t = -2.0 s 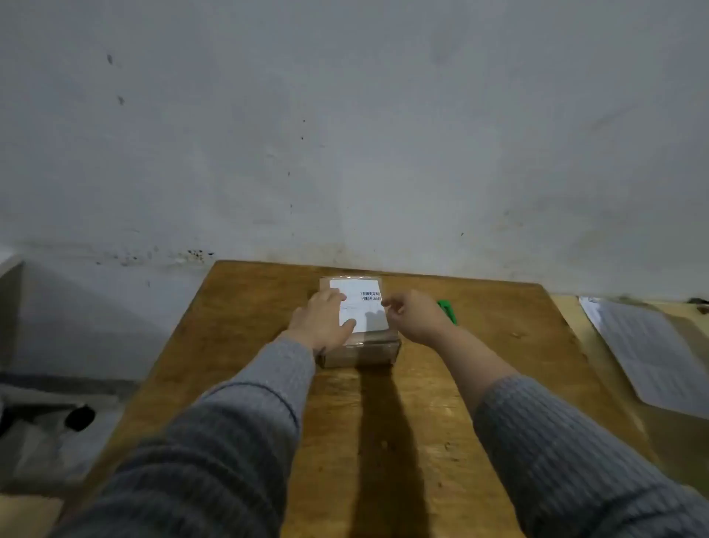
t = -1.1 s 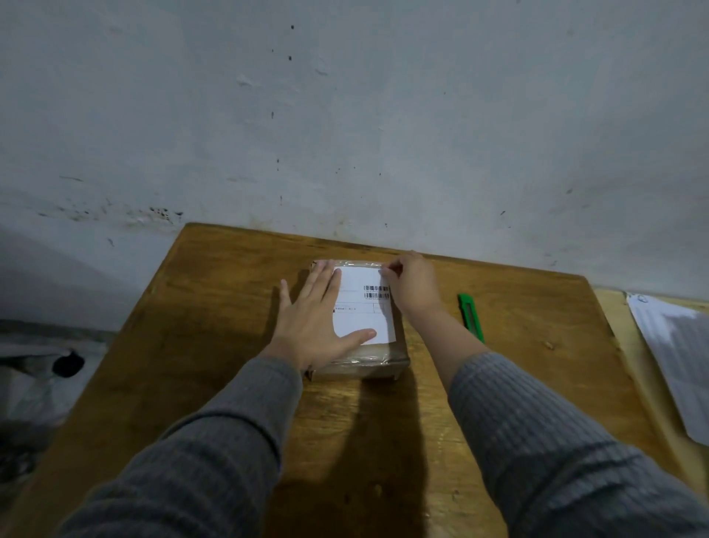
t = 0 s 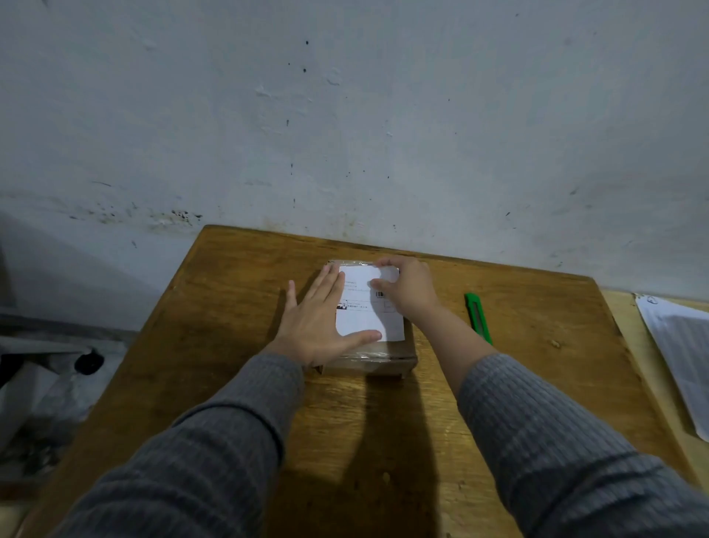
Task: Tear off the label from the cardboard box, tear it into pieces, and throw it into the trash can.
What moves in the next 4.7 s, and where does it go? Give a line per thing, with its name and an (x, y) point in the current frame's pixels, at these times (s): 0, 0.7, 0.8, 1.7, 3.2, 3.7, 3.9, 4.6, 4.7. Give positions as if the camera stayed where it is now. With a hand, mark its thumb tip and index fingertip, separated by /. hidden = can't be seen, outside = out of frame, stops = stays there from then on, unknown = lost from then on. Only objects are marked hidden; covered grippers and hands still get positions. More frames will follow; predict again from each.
white shipping label: (369, 303) (369, 304) (369, 303) (376, 302) outside outside outside outside outside
left hand: (380, 331)/(341, 265) (378, 358)/(341, 272) (378, 359)/(341, 272) (374, 347)/(347, 277) outside outside outside outside outside
right hand: (370, 278)/(371, 264) (377, 263)/(376, 271) (375, 266)/(373, 278) (388, 268)/(388, 263) outside outside outside outside outside

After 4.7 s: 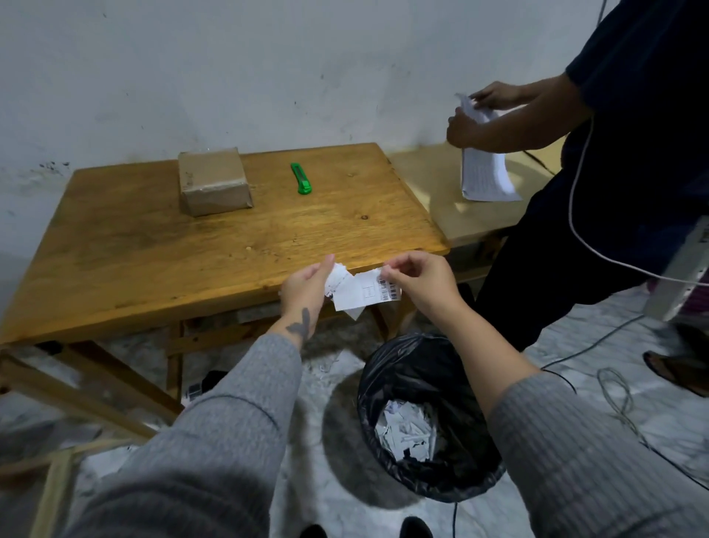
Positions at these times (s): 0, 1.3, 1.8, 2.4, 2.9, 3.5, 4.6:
white shipping label: (360, 289) (471, 301) (456, 309) (468, 320) (472, 323) (492, 310) (469, 382)
left hand: (334, 255)/(330, 261) (469, 296)/(462, 290) (459, 296)/(451, 291) (472, 309)/(462, 307) (467, 301)/(477, 313) (406, 312)/(417, 314) (469, 375)/(463, 375)
right hand: (381, 269)/(383, 267) (486, 284)/(489, 279) (461, 307)/(450, 297) (464, 319)/(473, 322) (474, 310)/(490, 318) (498, 295)/(501, 302) (476, 369)/(476, 372)

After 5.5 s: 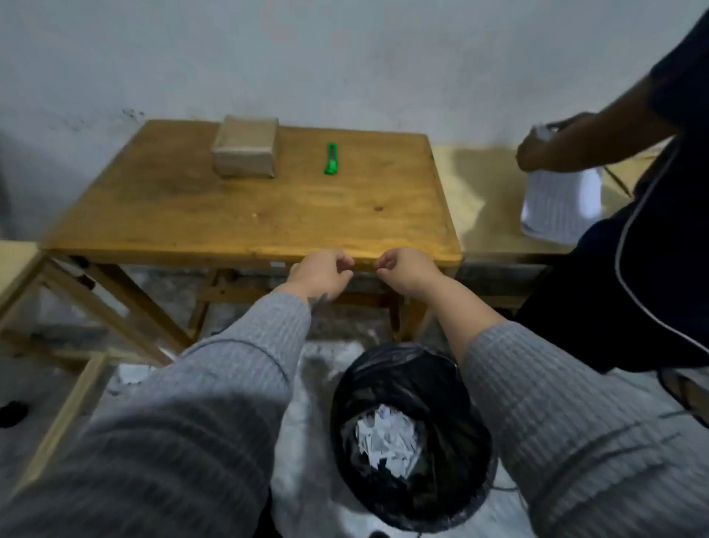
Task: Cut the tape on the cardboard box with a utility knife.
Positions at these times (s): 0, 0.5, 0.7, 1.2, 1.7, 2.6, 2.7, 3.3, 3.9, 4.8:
green utility knife: (331, 159) (331, 159) (331, 159) (332, 162) (312, 150) (266, 120) (264, 119) (254, 116) (270, 116) (300, 123)
left hand: (353, 270)/(355, 265) (255, 189)/(262, 186) (253, 168)/(260, 164) (264, 139)/(262, 130) (261, 136)/(261, 127) (250, 141)/(229, 126) (250, 142)/(228, 126) (252, 141)/(229, 125) (259, 143)/(231, 127) (259, 144)/(231, 128)
right hand: (373, 269)/(370, 271) (294, 189)/(292, 191) (299, 176)/(297, 178) (329, 156)/(334, 153) (304, 154)/(313, 143) (267, 121)/(262, 106) (265, 118)/(259, 106) (258, 110)/(249, 107) (279, 107)/(261, 101) (308, 120)/(300, 115)

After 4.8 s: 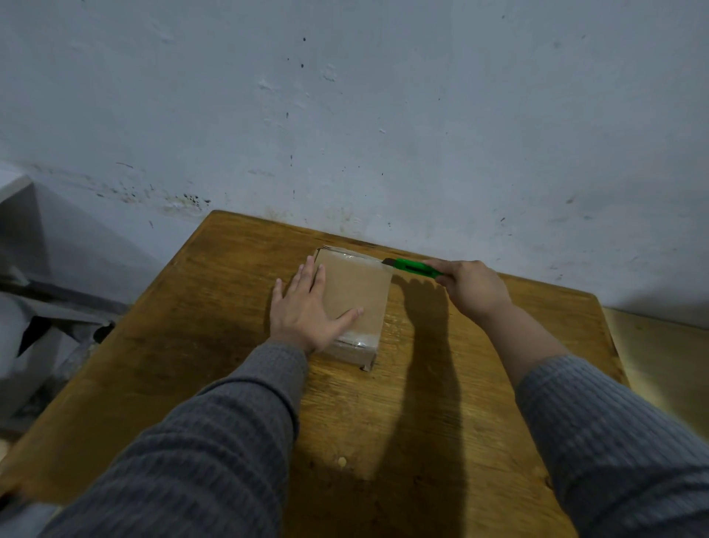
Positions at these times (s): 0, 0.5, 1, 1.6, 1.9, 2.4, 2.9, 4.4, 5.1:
green utility knife: (424, 268) (399, 254) (411, 262) (434, 267) (415, 265) (440, 278) (383, 309) (352, 346) (408, 365)
left hand: (360, 307)/(320, 261) (361, 308)/(318, 261) (361, 308)/(318, 261) (362, 309)/(318, 261) (361, 311)/(317, 263) (362, 310)/(317, 262) (317, 350)/(305, 278) (305, 340)/(308, 285) (331, 345)/(334, 288)
right hand: (440, 271)/(425, 255) (417, 250)/(396, 234) (431, 259)/(410, 240) (452, 267)/(435, 248) (433, 262)/(417, 243) (458, 277)/(440, 261) (400, 315)/(391, 296) (387, 338)/(369, 316) (440, 359)/(417, 336)

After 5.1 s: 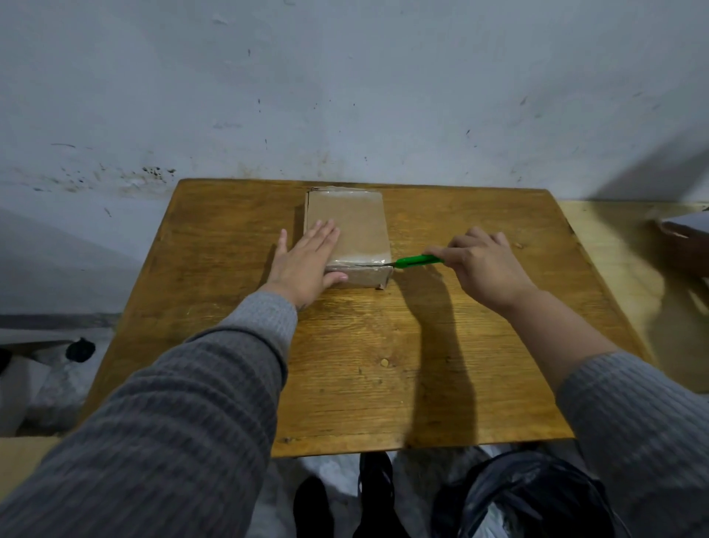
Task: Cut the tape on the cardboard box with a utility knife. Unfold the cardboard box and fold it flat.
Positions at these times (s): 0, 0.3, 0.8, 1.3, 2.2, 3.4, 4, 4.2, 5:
small cardboard box: (347, 236) (347, 236) (347, 236) (347, 236) (343, 238) (332, 226) (336, 237) (339, 244) (339, 247)
green utility knife: (429, 260) (465, 247) (475, 232) (469, 244) stops
left hand: (348, 272)/(336, 222) (356, 269)/(340, 219) (385, 247)/(357, 206) (378, 246)/(354, 205) (327, 244)/(320, 215) (323, 229)/(281, 202) (332, 262)/(280, 211) (334, 271)/(280, 217) (325, 273)/(281, 217)
right hand: (449, 254)/(424, 242) (475, 252)/(467, 234) (470, 234)/(479, 218) (466, 248)/(480, 239) (342, 248)/(349, 229) (377, 223)/(365, 206) (358, 253)/(389, 211) (360, 261)/(386, 222) (366, 267)/(362, 239)

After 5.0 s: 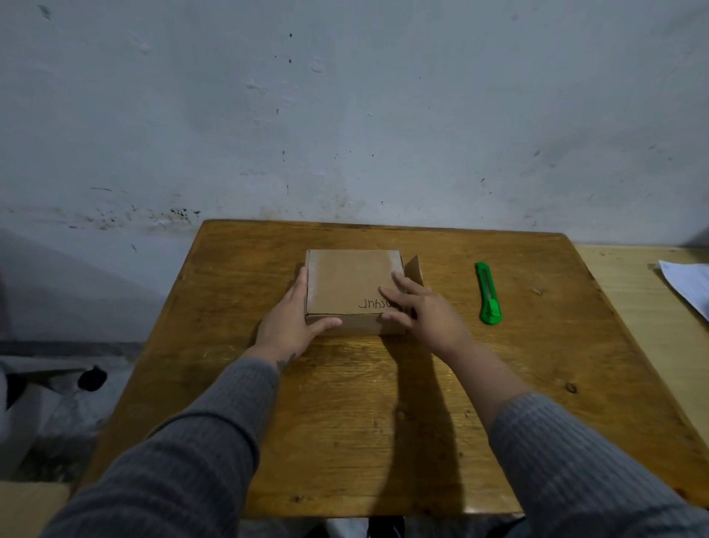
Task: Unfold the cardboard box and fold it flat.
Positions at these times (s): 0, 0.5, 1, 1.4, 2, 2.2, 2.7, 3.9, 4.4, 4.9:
small cardboard box: (357, 291) (372, 298) (371, 294) (364, 283) (364, 288) (364, 289) (368, 301) (364, 292) (362, 294) (360, 326)
left hand: (342, 319)/(301, 261) (348, 325)/(311, 273) (347, 287)/(323, 230) (350, 261)/(321, 205) (344, 286)/(322, 224) (354, 305)/(334, 252) (361, 306)/(339, 245) (353, 282)/(335, 234) (353, 313)/(342, 290) (351, 406)/(333, 335)
right hand: (384, 314)/(380, 284) (402, 255)/(420, 232) (391, 284)/(440, 251) (379, 313)/(422, 258) (387, 308)/(415, 268) (390, 309)/(408, 283) (389, 354)/(412, 315) (396, 347)/(405, 311) (403, 331)/(406, 341) (376, 426)/(398, 367)

